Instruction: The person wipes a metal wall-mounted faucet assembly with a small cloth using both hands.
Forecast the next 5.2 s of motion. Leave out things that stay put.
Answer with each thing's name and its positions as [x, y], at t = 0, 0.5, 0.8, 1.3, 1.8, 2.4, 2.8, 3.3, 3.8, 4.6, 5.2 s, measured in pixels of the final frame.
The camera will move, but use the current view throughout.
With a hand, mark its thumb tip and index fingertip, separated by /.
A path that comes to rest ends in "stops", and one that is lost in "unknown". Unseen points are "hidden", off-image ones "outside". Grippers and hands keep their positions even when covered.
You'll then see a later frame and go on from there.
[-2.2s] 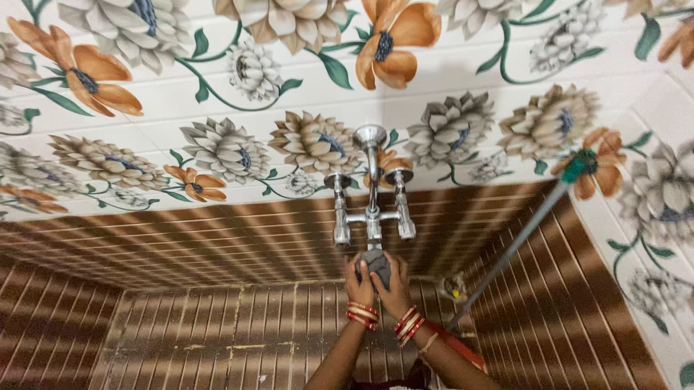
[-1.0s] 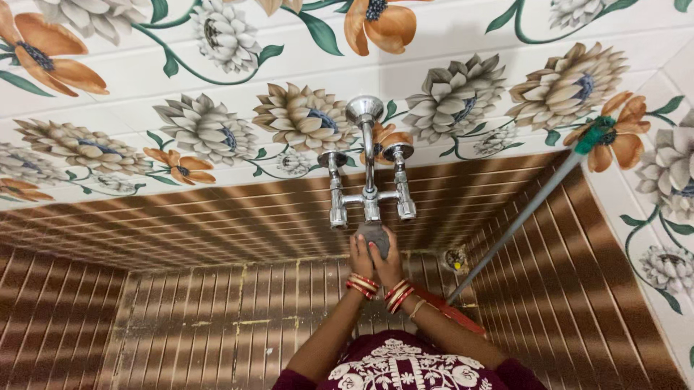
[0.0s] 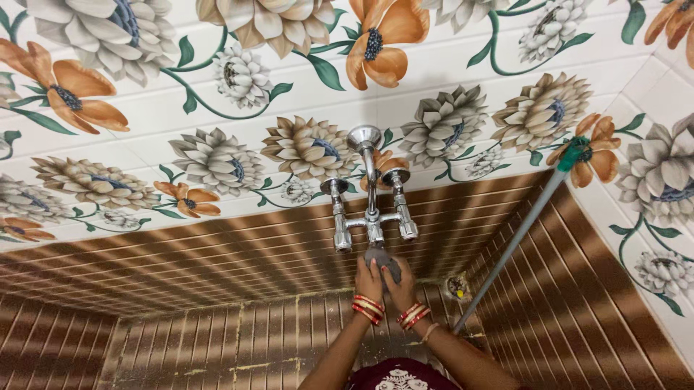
small grey cloth: [380, 259] [380, 264] [377, 263] [378, 258] [383, 258] [367, 237] [358, 152] [371, 181] [370, 202] [352, 175] [409, 207]
left hand: [373, 258]/[368, 257] [368, 255]/[363, 255] [364, 263]/[369, 262] [360, 244]/[359, 243] [379, 263]/[364, 252] [361, 244]/[345, 228] [357, 153]/[349, 154] [369, 187]/[359, 180] [366, 207]/[355, 195] [360, 192]/[356, 196] [418, 223]/[407, 202]
right hand: [385, 268]/[390, 257] [380, 266]/[388, 253] [378, 270]/[384, 257] [372, 252]/[386, 235] [389, 267]/[387, 261] [374, 244]/[382, 223] [362, 154]/[367, 135] [377, 188]/[384, 176] [378, 209]/[383, 195] [363, 188]/[360, 172] [418, 201]/[418, 201]

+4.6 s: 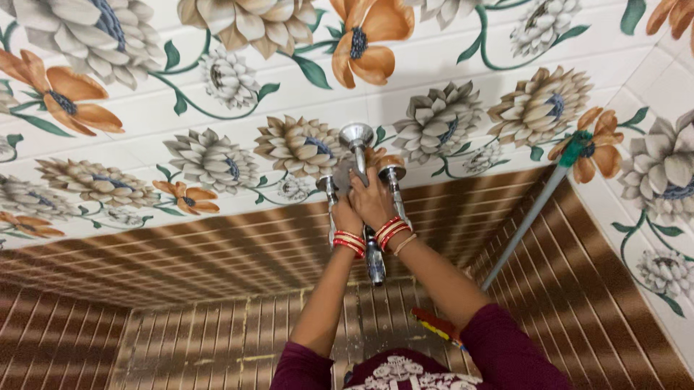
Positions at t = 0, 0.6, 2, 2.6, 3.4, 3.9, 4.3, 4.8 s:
small grey cloth: [344, 175] [400, 208] [402, 212] [408, 213] [382, 218] [404, 222] [388, 216] [401, 224]
left hand: [353, 192]/[350, 196] [407, 224]/[396, 203] [400, 233]/[393, 227] [412, 227]/[397, 211] [416, 210]/[409, 200] [407, 226]/[401, 211] [404, 227]/[380, 208] [409, 254]/[392, 222]
right hand: [353, 188]/[350, 173] [410, 201]/[411, 201] [412, 216]/[416, 205] [411, 219]/[413, 202] [410, 203]/[401, 202] [408, 226]/[409, 224] [388, 203]/[392, 206] [419, 236]/[414, 233]

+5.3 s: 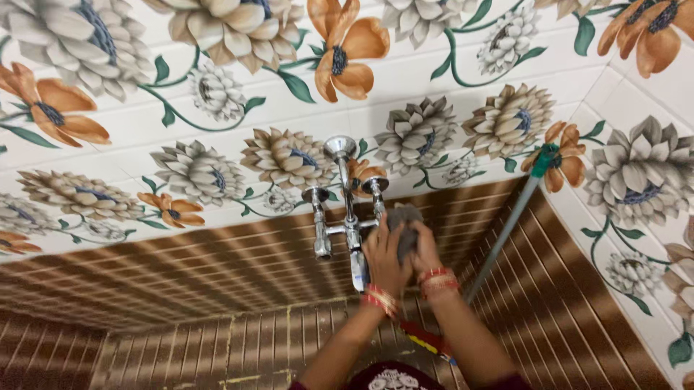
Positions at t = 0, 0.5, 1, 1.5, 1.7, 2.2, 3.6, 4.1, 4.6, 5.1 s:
small grey cloth: [403, 224] [384, 228] [396, 214] [371, 232] [374, 233] [390, 223] [388, 237] [364, 275] [359, 266] [355, 259]
left hand: [404, 256]/[399, 229] [389, 238]/[381, 216] [407, 224]/[401, 213] [376, 242]/[362, 228] [376, 243]/[362, 232] [399, 234]/[380, 217] [392, 249]/[371, 231] [360, 284]/[349, 270] [355, 270]/[346, 264] [349, 251]/[339, 241]
right hand: [410, 223]/[401, 210] [388, 217]/[382, 212] [404, 228]/[390, 225] [367, 230]/[372, 218] [367, 226]/[374, 218] [397, 219]/[391, 222] [402, 232]/[403, 241] [366, 273]/[368, 268] [364, 261]/[360, 257] [362, 246]/[359, 236]

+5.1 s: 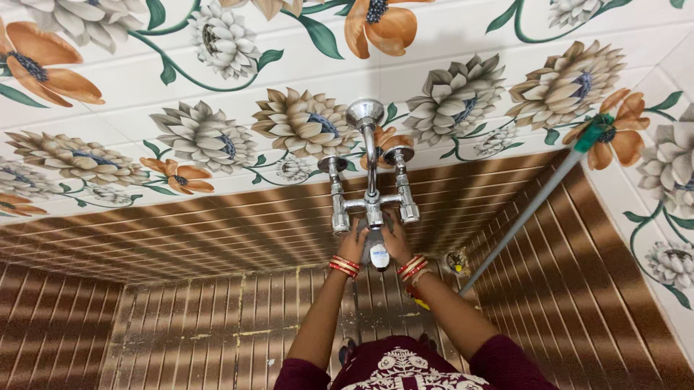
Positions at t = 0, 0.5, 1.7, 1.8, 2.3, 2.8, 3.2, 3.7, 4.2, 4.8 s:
small grey cloth: [373, 238] [376, 244] [327, 223] [335, 220] [348, 217] [327, 218] [321, 223] [342, 192] [369, 174] [369, 200]
left hand: [367, 229]/[356, 217] [369, 245]/[364, 239] [327, 220]/[326, 210] [335, 218]/[332, 208] [358, 223]/[346, 206] [318, 221]/[327, 215] [315, 229]/[327, 215] [339, 198]/[326, 181] [366, 187]/[357, 167] [368, 208]/[356, 201]
right hand: [382, 225]/[379, 214] [382, 240]/[380, 238] [330, 233]/[341, 215] [332, 234]/[347, 216] [357, 234]/[350, 220] [317, 229]/[333, 206] [306, 236]/[313, 211] [344, 202]/[358, 180] [376, 184]/[385, 167] [374, 217]/[380, 199]

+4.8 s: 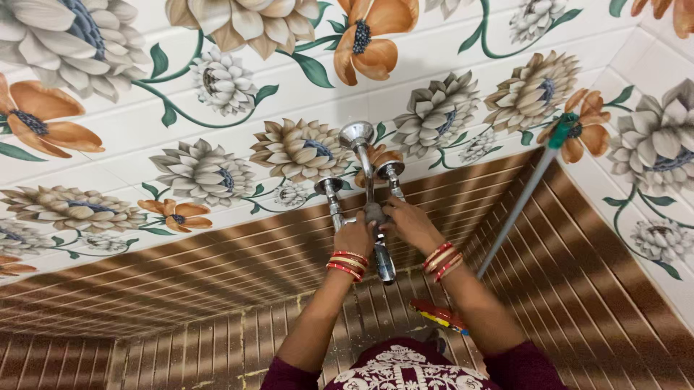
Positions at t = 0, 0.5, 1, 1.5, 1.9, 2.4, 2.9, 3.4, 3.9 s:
small grey cloth: [374, 213] [387, 221] [361, 232] [377, 193] [354, 146] [370, 138] [413, 207] [410, 197] [406, 205]
left hand: [374, 222]/[361, 216] [382, 227]/[377, 210] [367, 246]/[352, 240] [367, 207]/[358, 186] [354, 154]/[338, 144] [376, 143]/[369, 134] [411, 210]/[403, 206] [402, 196]/[393, 185] [417, 216]/[409, 202]
right hand: [382, 229]/[385, 211] [389, 246]/[399, 234] [384, 231]/[369, 219] [394, 208]/[392, 190] [363, 158]/[365, 131] [378, 149]/[378, 137] [416, 211]/[414, 198] [408, 197]/[408, 186] [419, 218]/[422, 207]

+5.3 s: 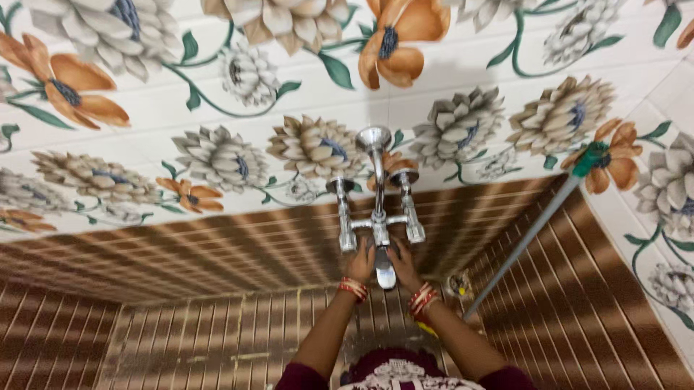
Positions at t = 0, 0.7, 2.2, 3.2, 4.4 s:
small grey cloth: [381, 258] [384, 271] [387, 290] [330, 216] [334, 236]
left hand: [374, 245]/[364, 232] [383, 275]/[374, 266] [376, 284]/[370, 270] [335, 230]/[320, 211] [332, 218]/[339, 214]
right hand: [385, 247]/[385, 235] [389, 273]/[389, 258] [385, 295]/[375, 285] [340, 222]/[336, 203] [331, 221]/[328, 214]

